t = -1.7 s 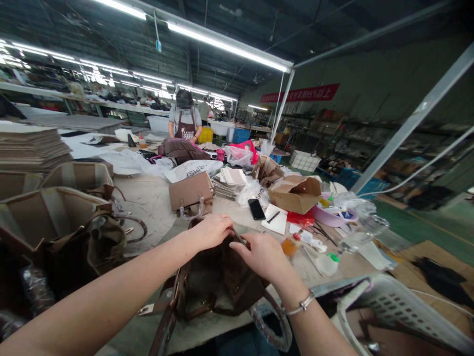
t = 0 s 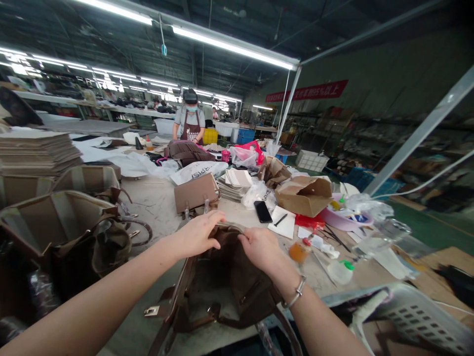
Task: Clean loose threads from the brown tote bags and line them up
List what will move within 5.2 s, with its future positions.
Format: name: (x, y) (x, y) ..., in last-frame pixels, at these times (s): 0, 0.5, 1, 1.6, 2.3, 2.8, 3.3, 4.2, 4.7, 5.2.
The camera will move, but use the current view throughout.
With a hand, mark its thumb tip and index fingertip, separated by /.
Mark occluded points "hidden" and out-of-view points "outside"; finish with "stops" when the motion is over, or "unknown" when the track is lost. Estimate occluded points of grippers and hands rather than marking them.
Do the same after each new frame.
brown tote bag: (221, 282) (221, 289) (223, 292) (217, 289) (218, 290) (220, 291) (221, 287) stops
left hand: (219, 244)/(226, 224) (227, 242)/(231, 238) (233, 237)/(229, 237) (219, 241)/(227, 228) (224, 236)/(222, 233) (226, 241)/(225, 233) (227, 235)/(228, 229) (229, 234)/(226, 236) (228, 232)/(227, 237) (226, 231)/(225, 232)
right hand: (242, 236)/(245, 244) (246, 245)/(250, 255) (238, 251)/(245, 237) (243, 238)/(246, 243) (241, 238)/(244, 244) (242, 238)/(245, 244) (240, 238)/(243, 244) (242, 238)/(245, 243) (238, 244)/(241, 239) (235, 234)/(238, 237)

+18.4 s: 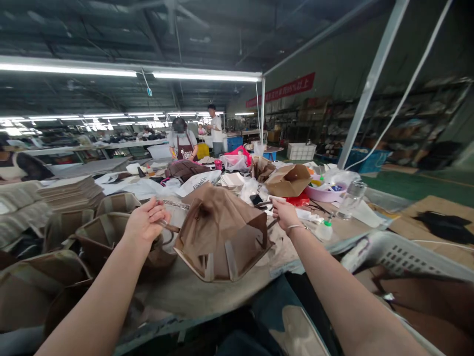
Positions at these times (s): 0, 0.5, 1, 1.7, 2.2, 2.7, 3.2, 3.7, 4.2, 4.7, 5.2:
brown tote bag: (221, 237) (223, 262) (214, 262) (215, 222) (222, 248) (220, 246) (217, 253) (219, 257) stops
left hand: (156, 200)/(156, 202) (169, 222)/(170, 225) (160, 221)/(162, 224) (173, 224)/(169, 228) (194, 261)/(191, 235) (201, 247)/(198, 234) (200, 248)/(200, 242) (197, 251)/(199, 251) (197, 250)/(201, 247) stops
right hand: (268, 195)/(265, 197) (252, 229)/(253, 217) (219, 270)/(219, 270) (253, 255)/(244, 241) unknown

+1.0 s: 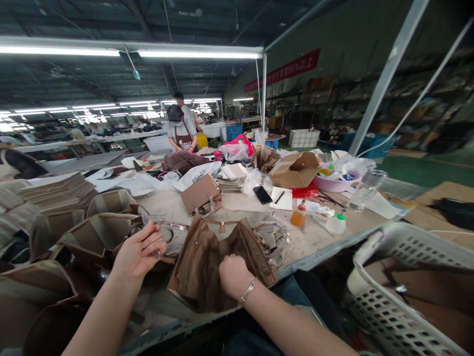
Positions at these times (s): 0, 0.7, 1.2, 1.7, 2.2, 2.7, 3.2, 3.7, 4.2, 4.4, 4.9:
brown tote bag: (218, 265) (217, 223) (226, 250) (224, 250) (221, 255) stops
left hand: (154, 225)/(156, 229) (167, 230)/(163, 235) (195, 270)/(191, 239) (203, 252)/(199, 236) (202, 253)/(202, 245) (199, 256)/(202, 254) (199, 255)/(203, 250) (197, 253)/(201, 248) (199, 253)/(201, 249) (198, 254)/(201, 250) (201, 255)/(201, 236)
right hand: (224, 274)/(225, 273) (267, 269)/(254, 251) unknown

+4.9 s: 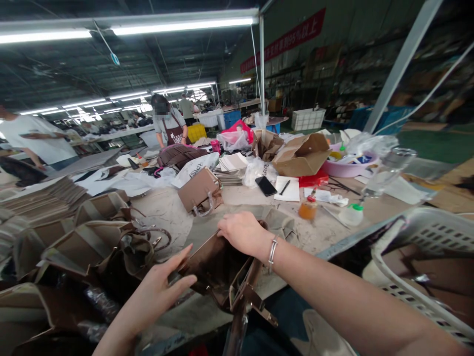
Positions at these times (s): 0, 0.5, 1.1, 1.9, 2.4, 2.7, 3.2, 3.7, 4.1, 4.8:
brown tote bag: (221, 269) (227, 268) (226, 265) (230, 264) (231, 263) (232, 264) (233, 261) stops
left hand: (195, 272)/(195, 245) (214, 236)/(212, 246) (215, 234)/(213, 245) (219, 235)/(217, 236) (222, 227)/(223, 225) (224, 229)/(226, 222) (219, 230)/(213, 240) (221, 232)/(214, 243) (222, 233)/(216, 243) (229, 218)/(227, 225)
right hand: (220, 232)/(225, 234) (226, 238)/(224, 219) (232, 223)/(237, 224) (234, 218)/(237, 222) (236, 222)/(240, 225) (237, 226)/(241, 228) (241, 228)/(245, 234) (240, 219)/(240, 216) (239, 217)/(241, 218) (241, 218)/(241, 196)

